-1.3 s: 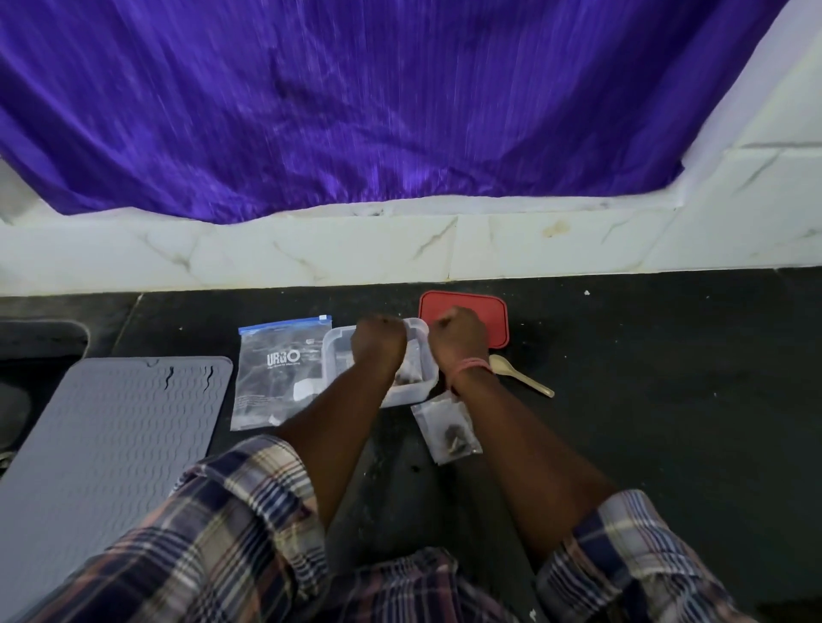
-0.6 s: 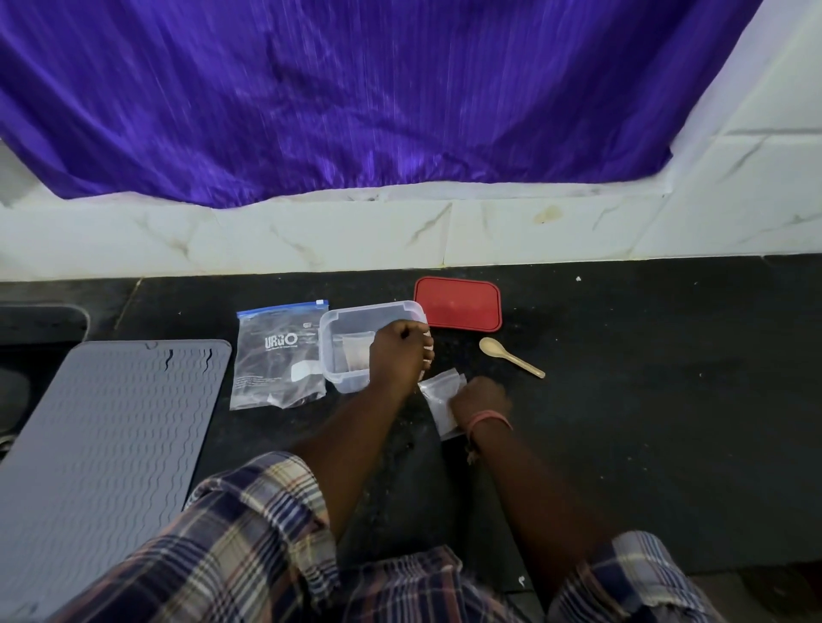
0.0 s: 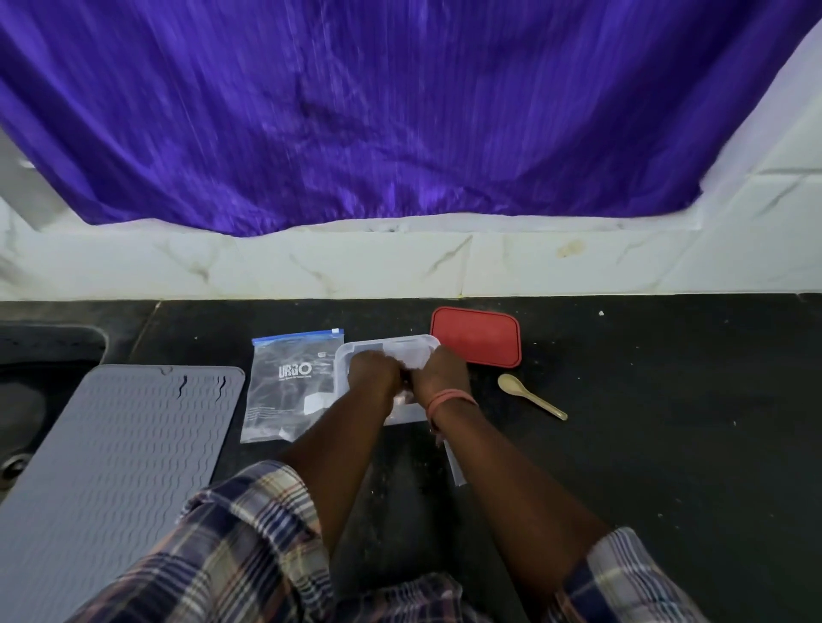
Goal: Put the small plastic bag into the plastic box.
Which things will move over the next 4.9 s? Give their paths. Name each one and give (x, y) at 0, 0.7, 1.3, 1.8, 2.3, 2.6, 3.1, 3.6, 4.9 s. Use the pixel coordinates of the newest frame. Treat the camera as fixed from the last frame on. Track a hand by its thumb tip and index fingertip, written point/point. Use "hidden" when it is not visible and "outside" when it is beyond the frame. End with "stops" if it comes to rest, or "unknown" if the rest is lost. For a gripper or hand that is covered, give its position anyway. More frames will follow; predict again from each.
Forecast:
small clear plastic bag with dark contents: (456, 465) (456, 465) (471, 426) (394, 370) (367, 378) (387, 384) (387, 384) (387, 384) hidden
red plastic lid: (477, 337) (477, 337) (477, 337) (477, 337) (477, 337) (477, 337) (473, 328) (451, 350) (391, 361)
clear plastic box: (389, 378) (396, 379) (399, 384) (378, 389) (397, 381) (398, 382) (400, 379) (399, 380) (398, 411)
left hand: (400, 349)/(396, 359) (389, 357)/(373, 347) (371, 356)/(377, 356) (335, 375)/(341, 366) (337, 380)/(338, 366) (355, 363)/(361, 344) (352, 369)/(351, 344) (348, 368)/(355, 343) (344, 385)/(348, 344)
right hand: (409, 361)/(412, 354) (456, 347)/(454, 356) (471, 427)/(480, 424) (400, 362)/(405, 356) (369, 376)/(387, 365) (425, 301)/(428, 318) (471, 350)/(465, 347) (458, 302)/(457, 309) (451, 372)/(453, 374)

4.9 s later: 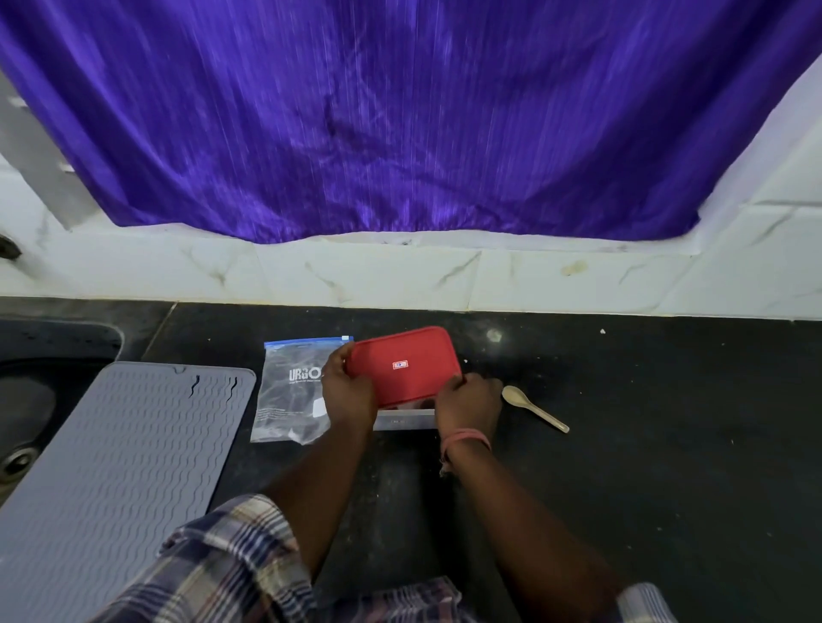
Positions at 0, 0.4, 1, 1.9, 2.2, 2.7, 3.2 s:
red plastic lid: (402, 366) (409, 377) (412, 377) (419, 356) stops
clear plastic box: (406, 416) (407, 419) (410, 416) (419, 380) (417, 379) (410, 394) (410, 394)
small wooden spoon: (534, 409) (534, 409) (534, 409) (534, 409) (528, 406) (476, 337) (423, 348)
left hand: (356, 388)/(361, 349) (362, 376)/(360, 353) (355, 336)/(360, 362) (370, 319)/(379, 342) (347, 325)/(354, 350) (363, 362)/(364, 362) (352, 379)/(356, 379)
right hand: (459, 379)/(461, 382) (460, 384)/(460, 384) (461, 348)/(453, 359) (471, 324)/(464, 336) (525, 408)/(543, 408) (475, 348)/(477, 349) (426, 351)/(427, 357)

